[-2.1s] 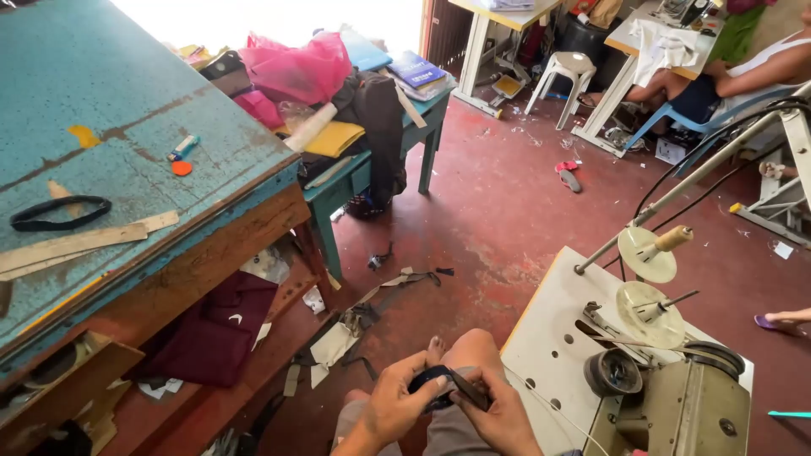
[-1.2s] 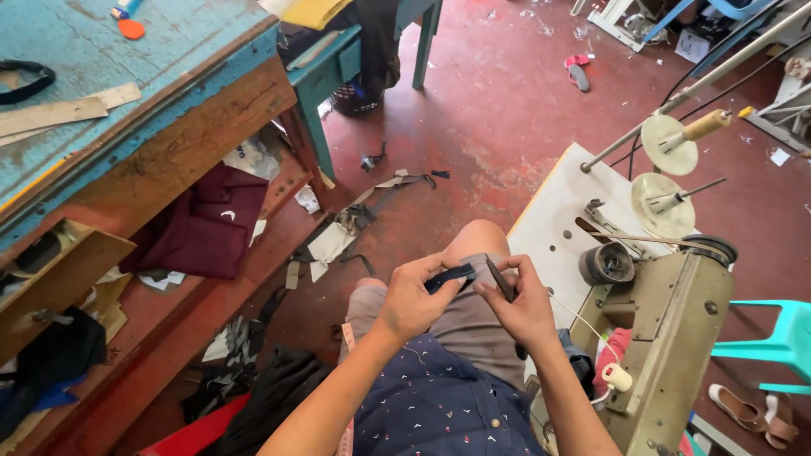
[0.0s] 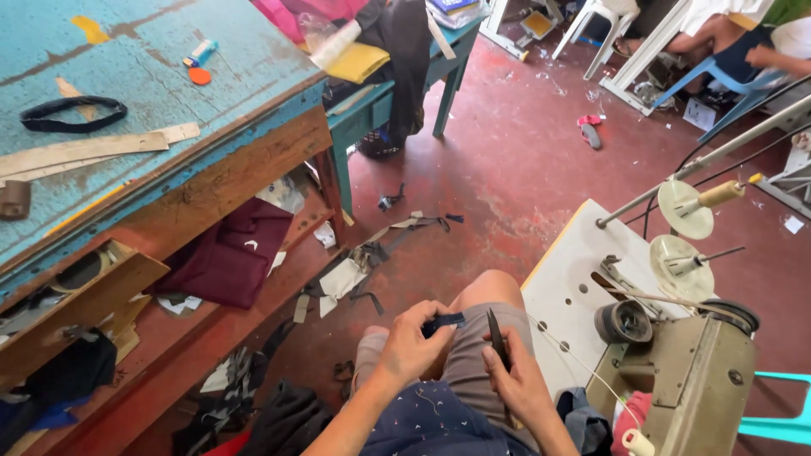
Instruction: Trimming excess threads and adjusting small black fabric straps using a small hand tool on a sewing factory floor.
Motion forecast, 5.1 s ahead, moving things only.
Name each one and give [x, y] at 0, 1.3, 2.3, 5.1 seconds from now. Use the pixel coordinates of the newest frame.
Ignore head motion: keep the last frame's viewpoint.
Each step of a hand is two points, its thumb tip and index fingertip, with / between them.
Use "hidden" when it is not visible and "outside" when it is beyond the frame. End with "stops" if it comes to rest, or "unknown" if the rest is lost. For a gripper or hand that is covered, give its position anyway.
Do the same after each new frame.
small dark fabric strap: [444, 323] [452, 324] [444, 345] hidden
dark metal thread snips: [498, 342] [495, 345] [484, 360] [489, 346]
left hand: [449, 324]/[451, 328] [458, 327]/[470, 322] [447, 352]/[455, 351] [476, 383]/[476, 380]
right hand: [486, 345]/[483, 341] [485, 345]/[493, 363] [484, 360]/[482, 366] [485, 357]/[487, 342]

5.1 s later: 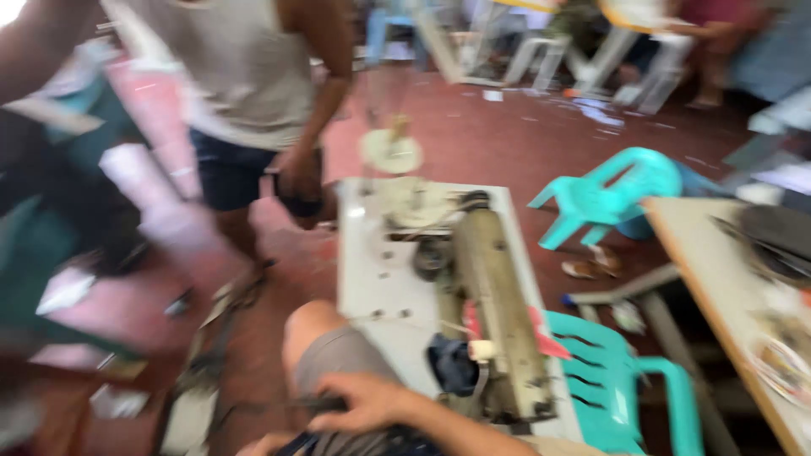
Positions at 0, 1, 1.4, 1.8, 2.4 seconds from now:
small dark fabric strap: hidden [316, 450] [313, 452] [312, 452] [256, 446]
dark metal thread snips: [317, 404] [341, 386] [336, 389] [333, 392] [337, 400]
left hand: [324, 454]/[322, 451] [320, 454]/[324, 446] [317, 455]/[320, 455] [316, 455]/[320, 451] [265, 442]/[261, 441]
right hand: [316, 422]/[316, 398] [339, 385]/[343, 396] [335, 386]/[339, 401] [333, 388]/[337, 406] [330, 416]/[334, 410]

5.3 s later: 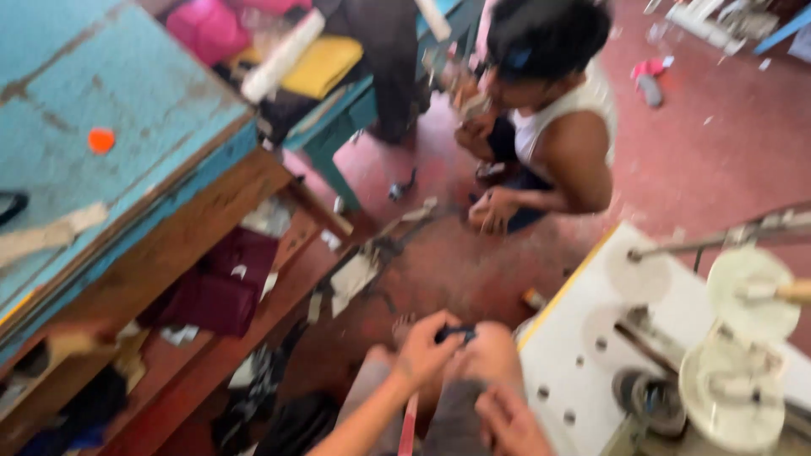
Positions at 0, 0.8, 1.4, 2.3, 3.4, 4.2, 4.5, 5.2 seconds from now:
small dark fabric strap: [454, 333] outside outside outside outside outside outside outside
left hand: [461, 336]/[457, 338] outside outside outside outside outside outside outside
right hand: [485, 395]/[485, 410] outside outside outside outside outside outside outside

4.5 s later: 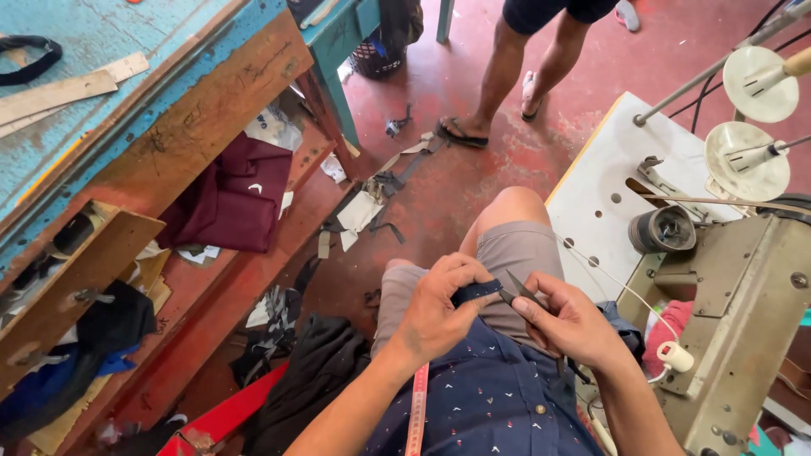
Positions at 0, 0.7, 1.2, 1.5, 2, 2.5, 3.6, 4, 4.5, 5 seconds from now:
left hand: [490, 288]/[495, 282] [482, 297]/[499, 288] [487, 284]/[494, 275] [482, 293]/[497, 280] [475, 298]/[496, 289] [484, 279]/[493, 265] [474, 295]/[483, 300] [469, 295]/[481, 302] [472, 291]/[479, 299] [478, 283]/[487, 286]
right hand: [519, 302]/[520, 309] [520, 295]/[525, 304] [520, 294]/[524, 305] [511, 295]/[517, 306] [517, 293]/[521, 301] [523, 289]/[527, 301] [504, 290]/[523, 305] stops

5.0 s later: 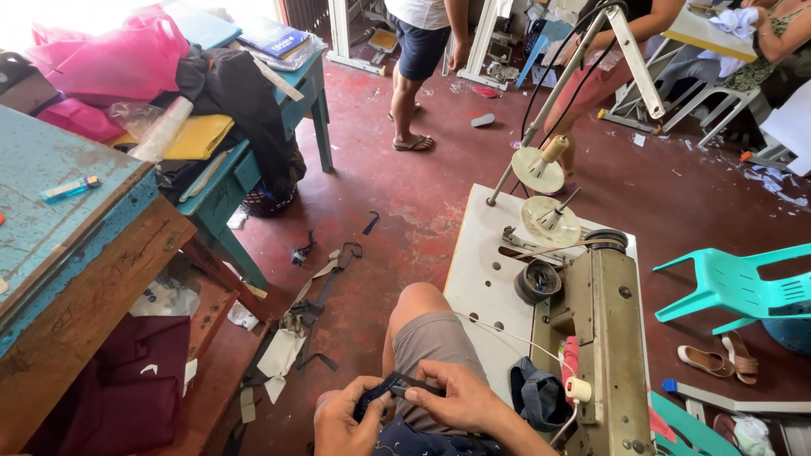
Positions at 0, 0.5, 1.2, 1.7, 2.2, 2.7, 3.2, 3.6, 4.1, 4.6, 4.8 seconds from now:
small dark fabric strap: [376, 391] [380, 398] [383, 392] [384, 392] [381, 392] [383, 390] [386, 386] [387, 387] [385, 381] [380, 388] [391, 399]
left hand: [385, 391]/[394, 391] [385, 396]/[392, 407] [382, 401]/[396, 403] [384, 399]/[396, 397] [382, 398]/[394, 400] [394, 387]/[395, 392] [391, 392]/[396, 383] [386, 397]/[396, 389] [385, 390]/[393, 383] [393, 383]/[394, 394] [407, 393]/[403, 399]
right hand: [406, 388]/[423, 394] [412, 385]/[430, 391] [413, 384]/[433, 391] [412, 387]/[432, 392] [407, 386]/[430, 391] [408, 387]/[432, 391] [417, 386]/[429, 393] [416, 386]/[427, 396] [424, 387]/[432, 394] [417, 385]/[433, 383] [407, 397]/[415, 385]

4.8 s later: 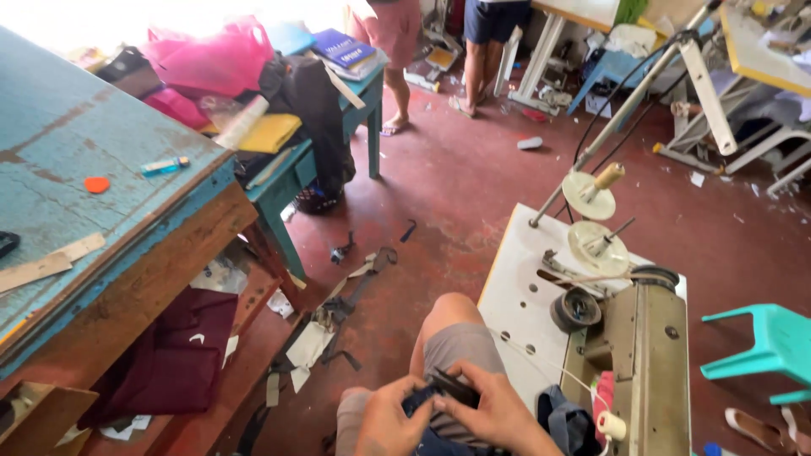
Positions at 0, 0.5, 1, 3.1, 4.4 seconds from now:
left hand: [436, 394]/[431, 399] [426, 411]/[439, 402] [425, 402]/[432, 405] [440, 354]/[446, 355] [432, 392]/[436, 387]
right hand: [436, 398]/[445, 387] [434, 401]/[441, 401] [436, 393]/[450, 398] [446, 395]/[436, 371] [453, 393]/[458, 404]

